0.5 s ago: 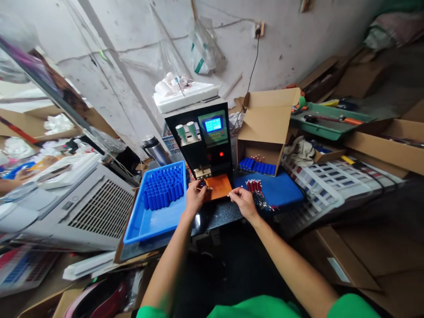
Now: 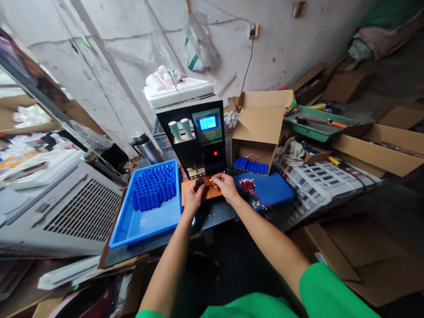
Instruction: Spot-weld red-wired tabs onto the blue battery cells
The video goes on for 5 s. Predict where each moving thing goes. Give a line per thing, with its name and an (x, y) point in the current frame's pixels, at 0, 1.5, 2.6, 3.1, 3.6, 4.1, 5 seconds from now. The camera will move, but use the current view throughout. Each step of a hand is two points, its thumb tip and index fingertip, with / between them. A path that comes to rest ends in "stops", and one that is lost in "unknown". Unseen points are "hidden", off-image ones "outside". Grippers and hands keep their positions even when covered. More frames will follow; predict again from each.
right hand: (212, 177)/(213, 179) (201, 179)/(202, 180) (203, 182)/(205, 183) (204, 190)/(207, 189) (204, 189)/(208, 190) (205, 185)/(206, 186) (206, 185)/(206, 186)

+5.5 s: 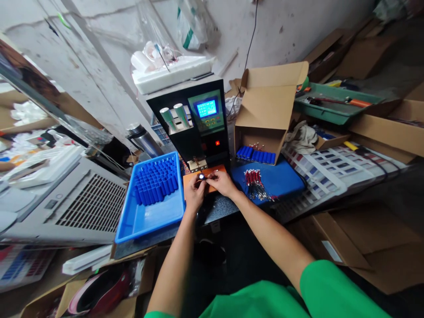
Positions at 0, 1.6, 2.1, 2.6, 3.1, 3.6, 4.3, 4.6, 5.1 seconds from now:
blue battery cell: (199, 181) (204, 190) (205, 187) (199, 180) (200, 180) stops
red and black wire lead with tabs: (207, 177) (211, 187) (211, 186) (207, 177) (208, 177) (208, 178) (208, 178) (211, 181) (208, 186)
left hand: (206, 180)/(205, 175) (206, 191)/(209, 187) (206, 190)/(208, 185) (204, 180)/(204, 175) (205, 180)/(205, 175) (205, 180)/(206, 176) (207, 179)/(206, 178) (209, 181)/(206, 182) (209, 181)/(206, 182)
right hand: (206, 180)/(207, 179) (208, 189)/(212, 189) (205, 189)/(210, 187) (205, 181)/(207, 181) (206, 180)/(207, 180) (206, 180)/(207, 181) (206, 179)/(208, 180) (211, 181)/(212, 182) (210, 188)/(213, 193)

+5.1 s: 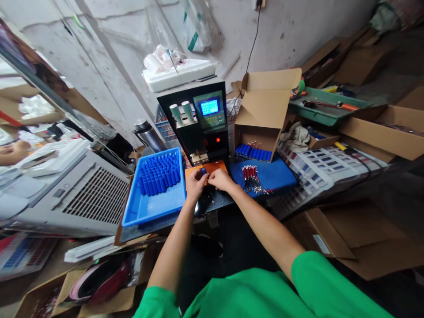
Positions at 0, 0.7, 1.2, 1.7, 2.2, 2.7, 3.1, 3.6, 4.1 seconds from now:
red and black wire lead with tabs: (207, 178) (208, 178) (209, 177) (209, 174) (209, 173) (209, 171) (214, 171) (209, 167) (204, 166)
left hand: (208, 173)/(206, 174) (206, 183)/(205, 180) (208, 178)/(209, 180) (208, 178)/(210, 171) (207, 172)/(206, 169) (203, 169)/(201, 167) (206, 169)/(204, 166) stops
right hand: (209, 180)/(212, 184) (209, 172)/(214, 176) (208, 175)/(212, 177) (209, 176)/(214, 179) (212, 172)/(216, 176) (214, 170)/(217, 173) (218, 166)/(221, 170) (208, 161)/(212, 166) (203, 163)/(205, 166)

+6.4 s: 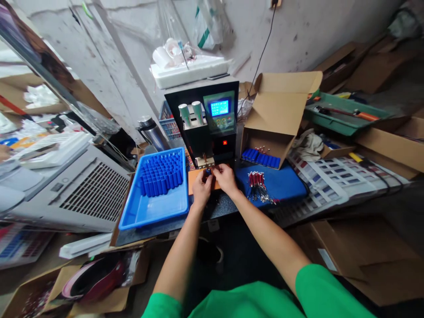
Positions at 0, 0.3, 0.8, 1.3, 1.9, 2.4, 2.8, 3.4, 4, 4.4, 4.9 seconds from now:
blue battery cell: (206, 175) (208, 176) (217, 169) (259, 149) (259, 150) (260, 151) (269, 154) (269, 154) (269, 154) (269, 154) hidden
red and black wire lead with tabs: hidden hidden hidden hidden hidden hidden hidden hidden (263, 175) (265, 172) (263, 165)
left hand: (211, 175)/(211, 171) (212, 176)/(211, 170) (214, 174)/(210, 167) (214, 174)/(213, 172) (215, 175)/(214, 172) (215, 175)/(214, 173) (216, 175)/(215, 172) (215, 174)/(215, 172) (216, 174)/(214, 172) (215, 174)/(214, 172) (227, 178)/(225, 174)

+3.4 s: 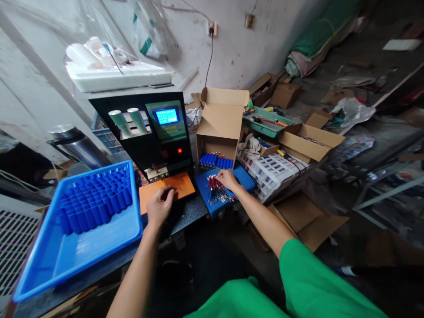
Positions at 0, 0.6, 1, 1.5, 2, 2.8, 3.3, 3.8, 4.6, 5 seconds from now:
blue battery cell: hidden hidden hidden hidden hidden (95, 227) (110, 226) (133, 211) (162, 193) (162, 193)
red and black wire lead with tabs: hidden (222, 181) (222, 178) (216, 172) (180, 197) (171, 203) (174, 199) (177, 189) (167, 185) (168, 185)
left hand: (173, 190)/(173, 188) (173, 190)/(172, 188) (172, 190)/(172, 187) (184, 191)/(183, 188) (178, 203)/(179, 205) (106, 229)/(102, 213) (120, 218)/(109, 215) unknown
right hand: (217, 176)/(218, 179) (219, 171)/(222, 175) (220, 168)/(223, 171) (215, 158)/(218, 160) (182, 184)/(182, 185) (169, 205)/(175, 207) (173, 196)/(177, 199) (179, 183)/(181, 187) (165, 181)/(167, 185) (164, 181)/(166, 186)

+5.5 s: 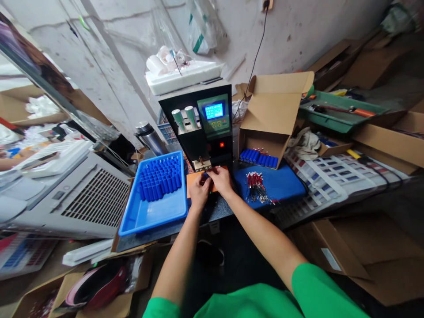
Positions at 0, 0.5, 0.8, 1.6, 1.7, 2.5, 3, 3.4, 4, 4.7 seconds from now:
blue battery cell: (204, 178) (204, 179) (205, 178) (209, 176) (209, 175) (213, 177) (209, 178) (203, 180) stops
red and black wire lead with tabs: (209, 172) (209, 172) (211, 172) (215, 173) (215, 172) (210, 182) (211, 174) (213, 178) (212, 177) (208, 173)
left hand: (210, 177)/(209, 174) (210, 177)/(209, 175) (211, 177)/(211, 175) (210, 191)/(210, 191) (210, 190)/(211, 191) (212, 182)/(211, 185) (213, 177)/(211, 178) (209, 178)/(206, 177) (209, 177)/(208, 176) (208, 178)/(207, 173)
right hand: (206, 168)/(208, 172) (207, 168)/(208, 172) (210, 172)/(213, 175) (212, 171)/(218, 177) (212, 171)/(218, 177) (209, 180)/(212, 181) (214, 172)/(217, 177) (214, 173)/(217, 178) (212, 170)/(216, 175) (207, 170)/(209, 175)

